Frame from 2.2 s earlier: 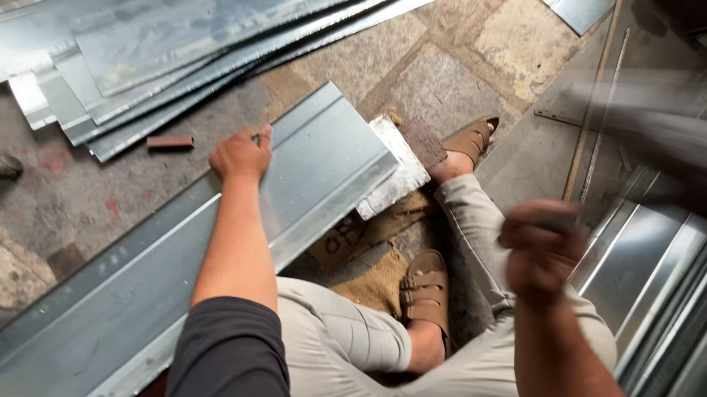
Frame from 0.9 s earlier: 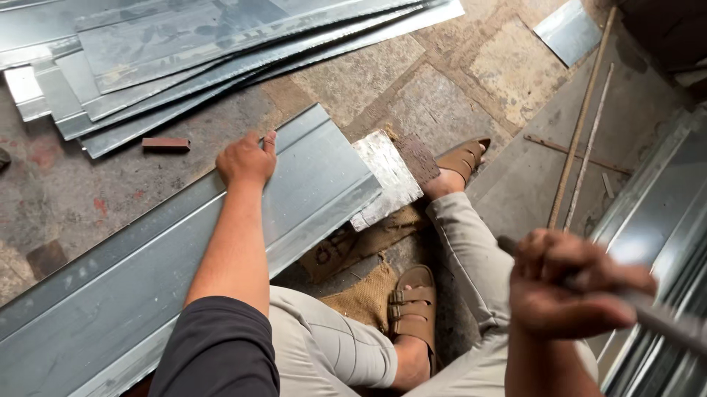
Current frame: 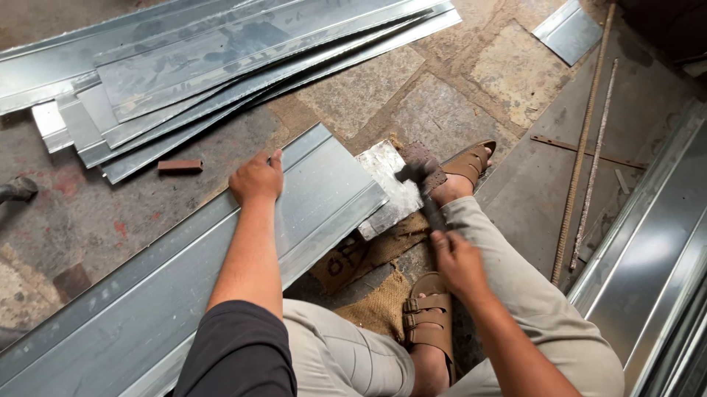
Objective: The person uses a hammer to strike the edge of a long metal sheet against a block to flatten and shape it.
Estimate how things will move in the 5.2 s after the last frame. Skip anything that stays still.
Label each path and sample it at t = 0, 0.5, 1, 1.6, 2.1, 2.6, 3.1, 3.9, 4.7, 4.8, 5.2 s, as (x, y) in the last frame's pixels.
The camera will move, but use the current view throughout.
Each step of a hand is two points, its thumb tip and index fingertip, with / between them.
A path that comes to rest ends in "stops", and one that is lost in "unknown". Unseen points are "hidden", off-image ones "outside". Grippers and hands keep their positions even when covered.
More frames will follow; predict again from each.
ball-peen hammer: (428, 201) (412, 216) (530, 236) (560, 256) (641, 260) (605, 155) (409, 216) (525, 241) (469, 170) (600, 150) (419, 202)
long galvanized metal sheet: (188, 290) (189, 287) (201, 286) (203, 283) (208, 278) (213, 277) (201, 274) (202, 269) (207, 271) stops
left hand: (277, 149)/(267, 161) (280, 147)/(267, 160) (288, 141)/(277, 155) (292, 138)/(281, 154) (293, 133)/(283, 149) (293, 133)/(282, 149) (289, 141)/(277, 141) (267, 164)/(234, 168) (271, 164)/(235, 177) (272, 160)/(238, 174) (271, 152)/(239, 173)
right hand: (435, 234)/(439, 240) (428, 242)/(438, 246) (458, 243)/(458, 239) (454, 241)/(457, 238) (582, 268)/(554, 249) (536, 232)/(521, 218) (418, 256)/(423, 261) (448, 218)/(451, 213) (463, 203)/(462, 200) (525, 195)/(523, 197) (426, 223)/(430, 219)

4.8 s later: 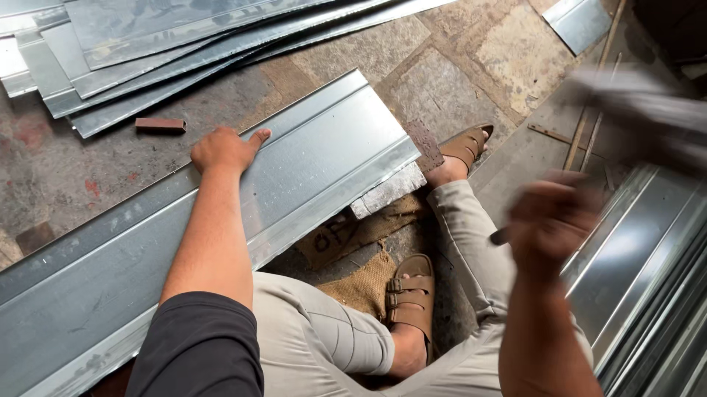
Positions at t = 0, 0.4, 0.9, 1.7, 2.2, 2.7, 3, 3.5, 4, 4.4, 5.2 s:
ball-peen hammer: (613, 154) (420, 190) (420, 193) (494, 152) (432, 182) (404, 197) (624, 217) (536, 153) (424, 189) (414, 200) (429, 195)
long galvanized metal sheet: (197, 240) (199, 239) (205, 235) (193, 238) (192, 247) (196, 238) (201, 237) (199, 239) (202, 235) (202, 234) (193, 224)
left hand: (271, 131)/(233, 143) (271, 122)/(235, 142) (273, 120)/(241, 142) (274, 118)/(243, 139) (276, 118)/(245, 142) (279, 115)/(250, 138) (283, 116)/(252, 136) (285, 113)/(255, 136) (282, 113)/(253, 137) (282, 113)/(252, 137) (236, 137)/(200, 144)
right hand: (531, 193)/(529, 194) (424, 211)/(428, 208) (421, 215)/(425, 212) (475, 195)/(471, 194) (435, 209)/(438, 211) (416, 218)/(421, 219) (549, 221)/(534, 219) (501, 199)/(490, 206) (425, 223)/(429, 222) (425, 223)/(430, 225) (434, 217)/(437, 220)

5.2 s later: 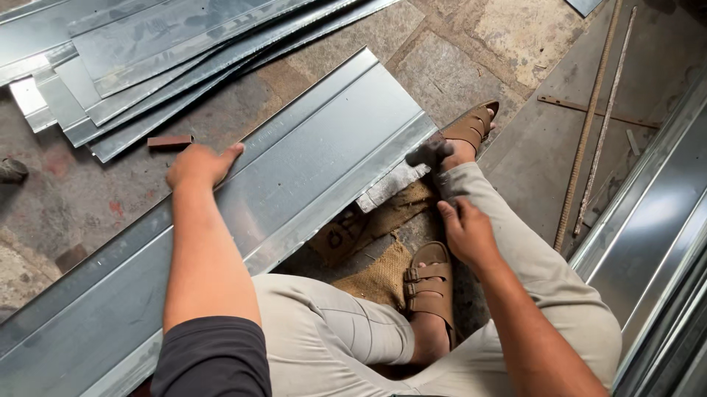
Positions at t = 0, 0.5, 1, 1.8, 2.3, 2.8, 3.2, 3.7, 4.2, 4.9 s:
ball-peen hammer: (437, 179) (544, 224) (597, 181) (403, 190) (531, 211) (616, 208) (465, 134) (415, 174) (391, 196) (396, 195)
long galvanized metal sheet: (215, 234) (230, 219) (229, 225) (231, 225) (237, 222) (237, 216) (235, 218) stops
left hand: (244, 146)/(213, 158) (256, 130)/(230, 151) (258, 130)/(232, 151) (261, 127)/(234, 147) (269, 124)/(243, 144) (271, 120)/(247, 140) (269, 118)/(245, 141) (270, 119)/(247, 140) (265, 121)/(244, 140) (251, 132)/(228, 146)
right hand: (444, 201)/(448, 203) (476, 206)/(475, 200) (515, 207)/(503, 198) (421, 203)/(424, 213) (475, 202)/(469, 196) (557, 217)/(532, 205) (461, 181)/(458, 188) (418, 200)/(423, 208) (405, 212)/(413, 220) (403, 212)/(412, 216)

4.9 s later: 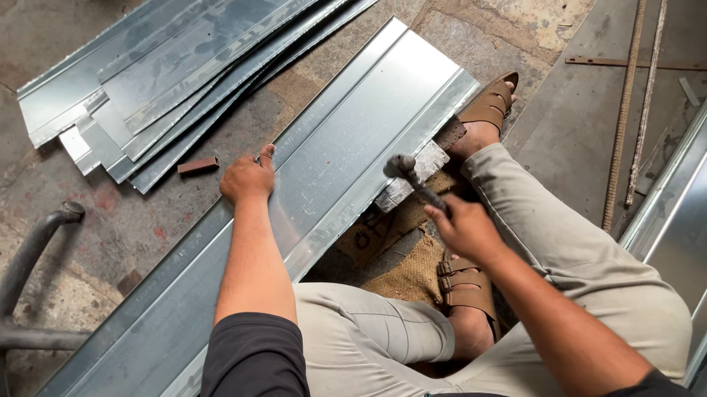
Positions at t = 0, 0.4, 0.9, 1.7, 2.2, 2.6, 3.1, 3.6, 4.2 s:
ball-peen hammer: (420, 189) (507, 181) (540, 167) (442, 172) (440, 158) (449, 148) (461, 149) (666, 220) (603, 156)
long galvanized metal sheet: (267, 232) (269, 228) (267, 227) (260, 229) (260, 224) (265, 220) (261, 219) (269, 214) (279, 210)
left hand: (271, 145)/(253, 161) (273, 142)/(256, 161) (273, 145)/(255, 160) (267, 147)/(251, 170) (267, 149)/(251, 169) (267, 149)/(251, 168) (259, 159)/(233, 175) (265, 144)/(245, 162) (268, 143)/(249, 167)
right hand: (428, 206)/(440, 208) (469, 203)/(467, 201) (477, 188)/(477, 186) (440, 202)/(448, 201) (450, 182)/(460, 182) (456, 178)/(463, 177) (464, 176)/(472, 183) (601, 230)/(575, 193) (509, 196)/(497, 182)

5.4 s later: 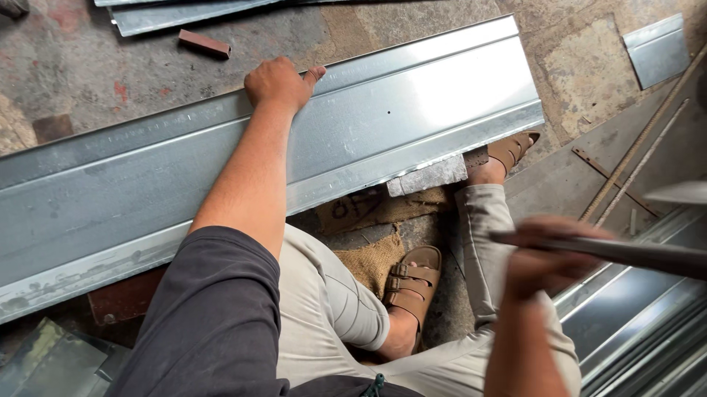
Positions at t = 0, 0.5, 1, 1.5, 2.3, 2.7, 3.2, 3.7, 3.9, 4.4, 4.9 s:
ball-peen hammer: (641, 251) (674, 233) (573, 179) (507, 162) (664, 257) (508, 167) (449, 184) (437, 192) (510, 167) (454, 180) (436, 194)
long galvanized metal sheet: (271, 158) (274, 148) (281, 147) (282, 145) (284, 148) (282, 144) (282, 145) (286, 143) (286, 144) (289, 149) (291, 146)
left hand: (325, 70)/(285, 81) (298, 84)/(253, 77) (313, 80)/(264, 75) (319, 79)/(269, 75) (327, 79)/(280, 77) (328, 74)/(280, 70) (334, 70)/(290, 69) (338, 70)/(298, 71) (338, 69)/(299, 67) (345, 70)/(307, 71) (349, 68)/(311, 66)
right hand: (569, 243)/(546, 224) (606, 236)/(576, 223) (547, 224)/(519, 228) (501, 201)/(486, 219) (611, 262)/(570, 238) (508, 204)/(489, 220) (462, 213)/(455, 225) (448, 217)/(446, 222) (499, 219)/(486, 226) (458, 217)/(451, 231) (449, 219)/(441, 225)

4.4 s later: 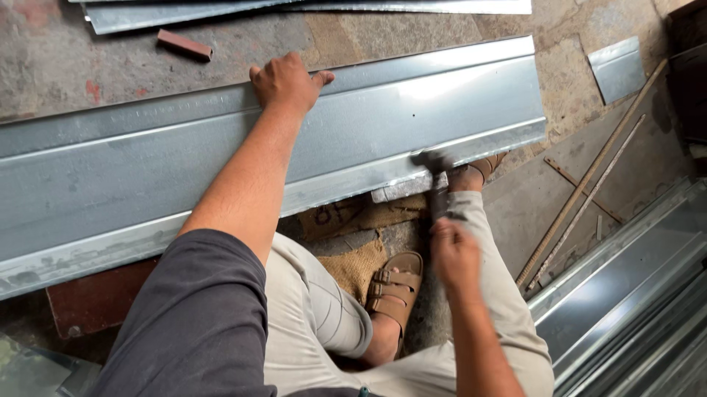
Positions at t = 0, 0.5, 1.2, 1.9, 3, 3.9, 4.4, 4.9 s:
ball-peen hammer: (439, 187) (422, 201) (463, 182) (489, 200) (591, 276) (503, 187) (437, 194) (427, 198)
long galvanized metal sheet: (276, 152) (279, 150) (279, 151) (277, 161) (290, 141) (290, 140) (291, 139) (298, 140)
left hand: (335, 76)/(297, 76) (339, 75)/(301, 71) (332, 70)/(313, 71) (317, 83)/(294, 76) (306, 75)/(264, 78) (307, 77)/(262, 78) (311, 73)/(266, 76) (314, 69)/(270, 73)
right hand: (443, 224)/(435, 237) (434, 226)/(426, 232) (464, 224)/(453, 234) (487, 237)/(468, 247) (500, 260)/(490, 250) (491, 230)/(476, 232) (438, 233)/(431, 243) (438, 231)/(436, 230)

